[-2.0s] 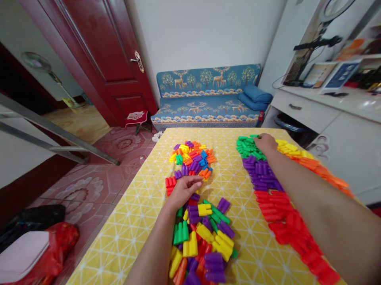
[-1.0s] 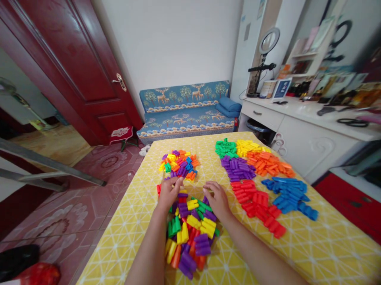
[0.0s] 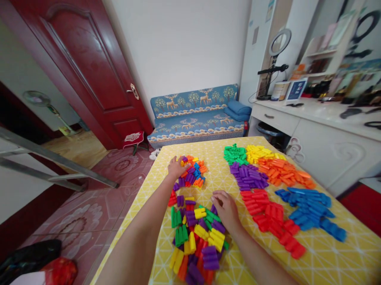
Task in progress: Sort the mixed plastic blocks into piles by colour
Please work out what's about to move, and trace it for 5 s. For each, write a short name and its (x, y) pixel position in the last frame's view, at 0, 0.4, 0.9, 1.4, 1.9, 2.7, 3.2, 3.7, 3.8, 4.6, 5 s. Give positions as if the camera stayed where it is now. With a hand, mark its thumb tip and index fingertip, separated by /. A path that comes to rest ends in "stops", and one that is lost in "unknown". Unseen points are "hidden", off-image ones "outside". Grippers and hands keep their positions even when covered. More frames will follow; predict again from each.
heap of mixed-colour blocks: (190, 172) (191, 172) (190, 184) (197, 181) (196, 184) (191, 189) (193, 191) (192, 191) (191, 192) (197, 192) (193, 192)
left hand: (190, 164)/(183, 157) (193, 163)/(188, 159) (193, 178)/(192, 175) (205, 162)/(200, 156) (206, 177)/(208, 170) (179, 180)/(179, 174) (173, 183)/(178, 179) (185, 187)/(185, 180) (187, 189)/(187, 180) (194, 191)/(195, 185) (195, 192)/(196, 192)
right hand: (214, 197)/(211, 200) (213, 197)/(211, 200) (214, 196)/(212, 199) (214, 195)/(212, 198) (219, 193)/(218, 190) (215, 194)/(220, 182) (217, 190)/(220, 181) (201, 182)/(201, 171) (201, 185)/(201, 174) (209, 187)/(203, 189) (204, 191)/(203, 187)

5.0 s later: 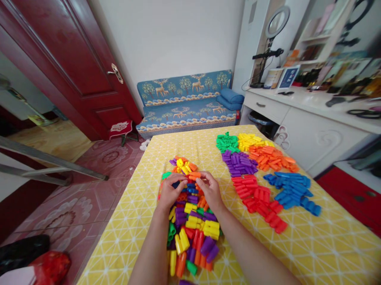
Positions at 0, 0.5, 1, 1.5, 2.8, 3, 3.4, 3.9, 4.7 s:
orange plastic block: (195, 176) (272, 157) (274, 160) hidden hidden hidden hidden hidden hidden
handful of blue blocks: (192, 188) (192, 188) (192, 188) (192, 188) (192, 184) (192, 186) (193, 187) (195, 189) (197, 181)
left hand: (187, 181)/(189, 180) (187, 181)/(188, 180) (186, 181)/(187, 180) (186, 181)/(187, 180) (186, 181)/(188, 180) (185, 180)/(188, 179) (190, 185)/(191, 180) (190, 186)/(189, 183) (195, 196)/(193, 186)
right hand: (197, 179)/(195, 176) (269, 156)/(270, 154) (272, 163)/(271, 160) (261, 171)/(266, 164) (191, 189)/(194, 171) (193, 190)/(192, 178) (190, 195)/(189, 182) (189, 193)/(190, 182) (199, 179)/(202, 175)

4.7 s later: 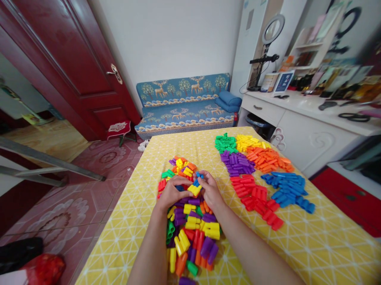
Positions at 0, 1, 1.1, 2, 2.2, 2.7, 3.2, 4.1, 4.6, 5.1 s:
handful of blue blocks: (199, 178) (198, 185) (199, 184) (271, 197) (320, 219) (343, 214) (309, 204) (306, 212) stops
small yellow plastic block: (195, 190) (188, 184) (189, 182) (203, 191) (203, 191) (203, 191) (203, 191) (202, 192) (205, 188) (253, 142)
left hand: (195, 195)/(193, 185) (184, 181)/(186, 179) (186, 184)/(187, 178) (186, 182)/(186, 184) stops
right hand: (199, 178)/(201, 174) (191, 189)/(193, 182) (191, 188)/(194, 181) (271, 196)/(273, 193) (306, 212)/(309, 209) (346, 197)/(334, 195) (308, 195)/(306, 190) (201, 197)/(197, 186) (209, 185)/(206, 186) (253, 140)/(253, 140)

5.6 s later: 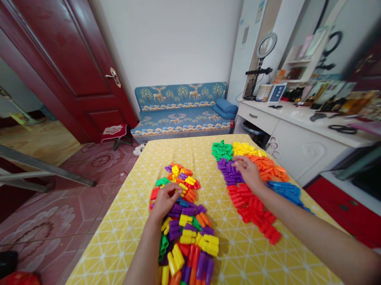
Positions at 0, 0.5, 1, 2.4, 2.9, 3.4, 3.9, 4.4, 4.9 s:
orange multi-tube block: hidden hidden hidden (193, 198) (197, 193) (265, 158) hidden hidden hidden
red three-tube block: hidden hidden hidden hidden hidden hidden (251, 221) (251, 221) (237, 239)
left hand: (181, 190)/(182, 191) (181, 190)/(182, 190) (185, 192)/(187, 185) (185, 198)/(183, 193) (178, 187)/(182, 188) (180, 189)/(183, 189) stops
right hand: (235, 163)/(234, 159) (207, 234)/(202, 204) (189, 199)/(188, 187) (190, 205)/(189, 192) (201, 195)/(200, 187) (267, 157)/(267, 155) (210, 221)/(207, 199) (193, 218)/(191, 208) (221, 235)/(217, 229)

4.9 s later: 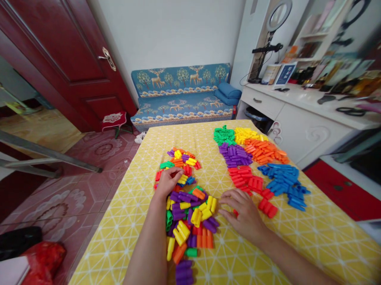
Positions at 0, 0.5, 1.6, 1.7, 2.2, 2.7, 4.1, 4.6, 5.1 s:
red three-tube block: (236, 212) (247, 199) hidden hidden hidden hidden hidden hidden hidden
green plastic block: (167, 165) (167, 165) (167, 165) (167, 165) (167, 165) (168, 165) (188, 159) (233, 133) hidden
left hand: (182, 172)/(184, 172) (183, 172)/(184, 173) (184, 173)/(185, 173) (184, 173)/(185, 173) (178, 168)/(180, 169) (165, 165)/(164, 161) (175, 165)/(174, 155) (172, 164)/(176, 160) (171, 164)/(172, 161)
right hand: (222, 209)/(219, 204) (245, 210)/(236, 201) (209, 169)/(215, 158) (209, 165)/(214, 155) (201, 167)/(202, 160) (189, 165)/(187, 157) (190, 161)/(190, 156) (231, 131)/(233, 128) (201, 157)/(200, 152)

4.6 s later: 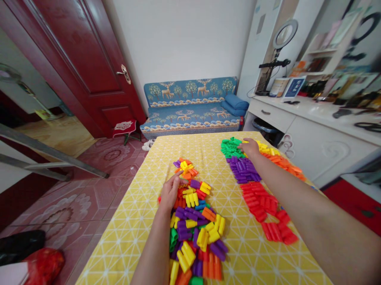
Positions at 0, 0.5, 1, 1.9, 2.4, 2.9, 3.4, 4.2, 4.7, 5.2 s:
purple plastic block: (196, 184) (196, 184) (194, 191) (202, 186) (214, 177) (238, 161) hidden hidden hidden hidden
left hand: (178, 177)/(182, 172) (177, 177)/(179, 173) (185, 185)/(187, 180) (185, 183)/(185, 187) (180, 180)/(180, 175) (180, 179)/(179, 174) (183, 180)/(185, 179) (185, 182)/(186, 179) (184, 181)/(185, 178) (188, 185)/(189, 180)
right hand: (239, 144)/(241, 141) (208, 170)/(207, 164) (197, 196)/(192, 187) (203, 188)/(199, 184) (216, 179)/(216, 176) (237, 162)/(243, 159) (216, 189)/(212, 181) (204, 209)/(199, 193) (204, 201)/(201, 196) (202, 197)/(200, 190)

